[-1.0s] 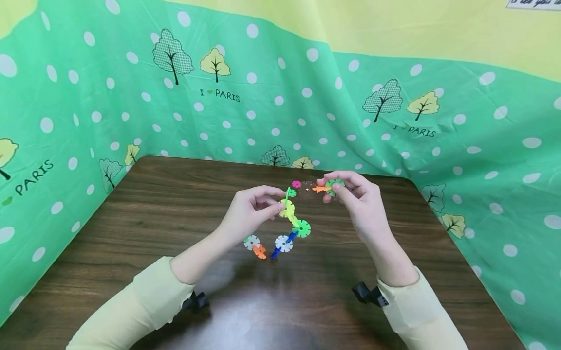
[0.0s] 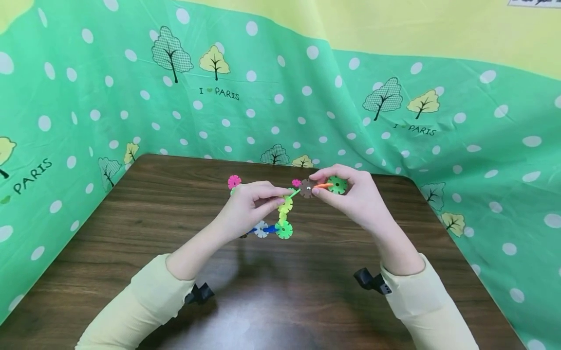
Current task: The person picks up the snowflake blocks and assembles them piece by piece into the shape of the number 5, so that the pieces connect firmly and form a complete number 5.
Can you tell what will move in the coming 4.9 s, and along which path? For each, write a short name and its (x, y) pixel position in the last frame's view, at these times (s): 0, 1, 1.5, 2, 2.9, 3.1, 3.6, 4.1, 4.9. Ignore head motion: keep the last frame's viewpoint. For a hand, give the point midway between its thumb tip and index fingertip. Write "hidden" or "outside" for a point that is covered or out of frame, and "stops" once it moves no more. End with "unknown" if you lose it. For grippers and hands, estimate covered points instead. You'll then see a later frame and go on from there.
long multicolored snowflake block chain: (276, 226) (271, 223) (277, 217) (291, 224) (296, 230) (296, 231) (298, 231) (299, 234) (292, 220)
short green and orange snowflake block chain: (323, 186) (318, 198) (303, 171) (298, 170) (292, 170) (291, 170) (298, 168) (292, 174) (304, 166)
left hand: (297, 200) (296, 206) (291, 195) (296, 200) (299, 195) (299, 195) (290, 187) (304, 200) (295, 193)
right hand: (321, 185) (312, 201) (322, 173) (306, 185) (304, 184) (302, 185) (309, 183) (304, 188) (310, 182)

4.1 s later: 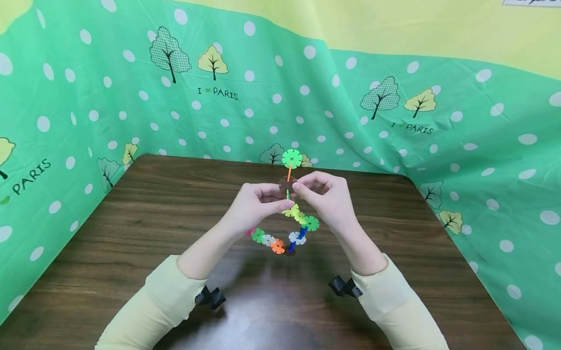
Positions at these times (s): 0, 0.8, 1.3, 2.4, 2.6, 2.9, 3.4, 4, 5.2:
long multicolored snowflake block chain: (297, 232) (290, 219) (279, 222) (276, 233) (273, 233) (271, 226) (287, 209) (291, 188) (283, 183)
short green and orange snowflake block chain: (289, 172) (301, 164) (302, 171) (303, 178) (311, 172) (304, 172) (316, 166) (327, 174) (326, 182)
left hand: (302, 199) (293, 191) (292, 191) (294, 201) (292, 197) (292, 197) (287, 188) (284, 207) (269, 186)
right hand: (302, 186) (307, 180) (308, 186) (316, 191) (319, 186) (312, 188) (318, 178) (321, 179) (322, 186)

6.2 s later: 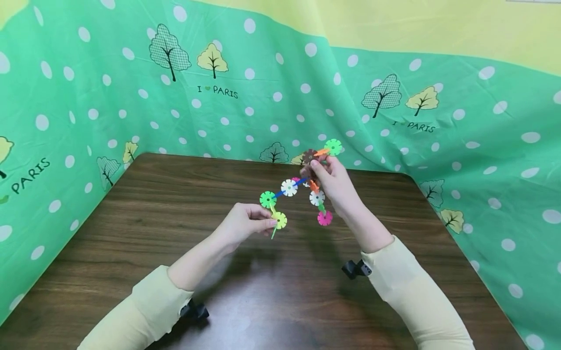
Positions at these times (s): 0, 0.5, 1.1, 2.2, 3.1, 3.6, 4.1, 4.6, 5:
long multicolored snowflake block chain: (289, 189) (261, 153) (251, 149) (243, 152) (246, 150) (250, 147) (252, 147) stops
short green and orange snowflake block chain: (322, 153) (328, 184) (307, 192) (301, 192) (307, 197) (301, 202) (287, 204) (283, 203) (287, 207)
left hand: (283, 222) (280, 183) (281, 172) (277, 173) (278, 173) (278, 174) (282, 174) stops
right hand: (322, 160) (319, 185) (301, 190) (292, 189) (304, 188) (300, 189) (296, 189) (294, 190) (294, 194)

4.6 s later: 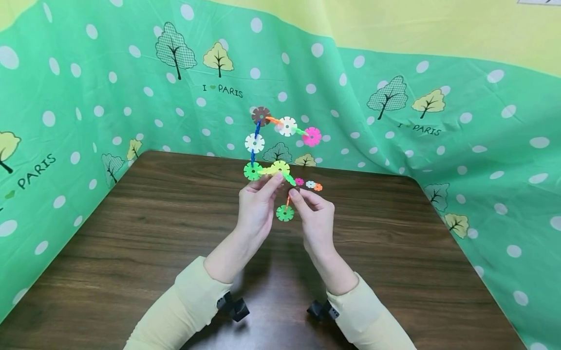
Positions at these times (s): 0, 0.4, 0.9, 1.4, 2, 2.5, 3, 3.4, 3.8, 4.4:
long multicolored snowflake block chain: (260, 144) (260, 144) (260, 144) (259, 143) (268, 145) (267, 144) (248, 142) (253, 146) (255, 149) (260, 149)
short green and orange snowflake block chain: (288, 203) (291, 207) (293, 212) (294, 220) (296, 218) (296, 215) (286, 210) (278, 205) (277, 208) (281, 217)
left hand: (287, 175) (287, 173) (286, 174) (284, 174) (287, 179) (287, 177) (276, 169) (280, 172) (282, 173) (285, 178)
right hand: (299, 191) (299, 195) (299, 196) (294, 206) (293, 205) (294, 202) (296, 199) (297, 203) (296, 206) (300, 208)

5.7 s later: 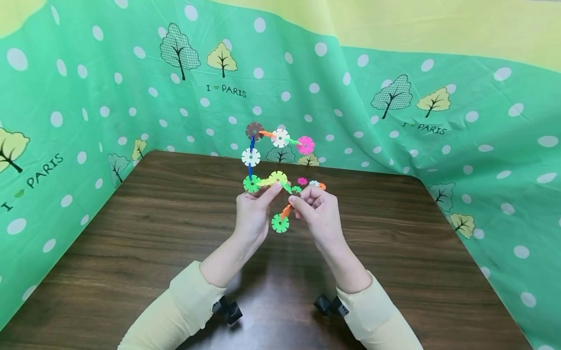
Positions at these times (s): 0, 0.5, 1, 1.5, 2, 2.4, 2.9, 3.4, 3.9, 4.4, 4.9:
long multicolored snowflake block chain: (258, 157) (259, 158) (259, 154) (266, 169) (261, 164) (259, 163) (261, 169) (272, 157) (275, 148) (301, 136) (286, 146)
short green and orange snowflake block chain: (286, 213) (289, 217) (284, 213) (302, 222) (296, 222) (297, 217) (297, 224) (304, 217) (299, 211) (295, 214) (294, 200)
left hand: (288, 180) (287, 185) (286, 183) (267, 166) (262, 167) (259, 163) (260, 171) (265, 186) (308, 212) (305, 216) (301, 202)
right hand: (301, 202) (303, 205) (300, 204) (315, 210) (311, 210) (312, 204) (312, 211) (321, 204) (318, 198) (330, 189) (325, 195)

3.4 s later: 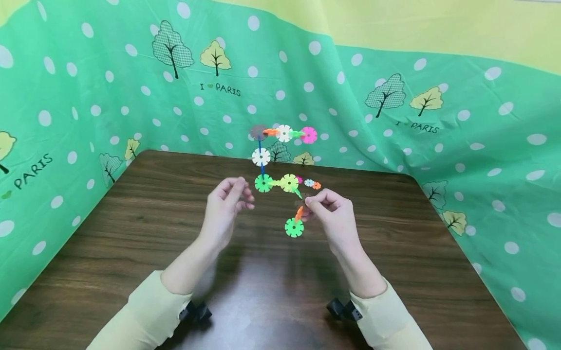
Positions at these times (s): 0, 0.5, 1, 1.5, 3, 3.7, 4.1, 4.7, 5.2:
long multicolored snowflake block chain: (266, 157) (269, 147) (295, 135) (280, 145) (276, 142) (284, 142) (294, 144) (301, 139) (282, 145)
short green and orange snowflake block chain: (299, 216) (293, 211) (289, 214) (288, 199) (286, 207) (284, 207) (285, 205) (292, 204) (294, 207)
left hand: (259, 185) (302, 211) (300, 215) (295, 201) (294, 210) (292, 208) (293, 208) (294, 206) (299, 208)
right hand: (315, 203) (312, 197) (324, 187) (319, 194) (307, 196) (304, 200) (303, 202) (315, 198) (312, 197)

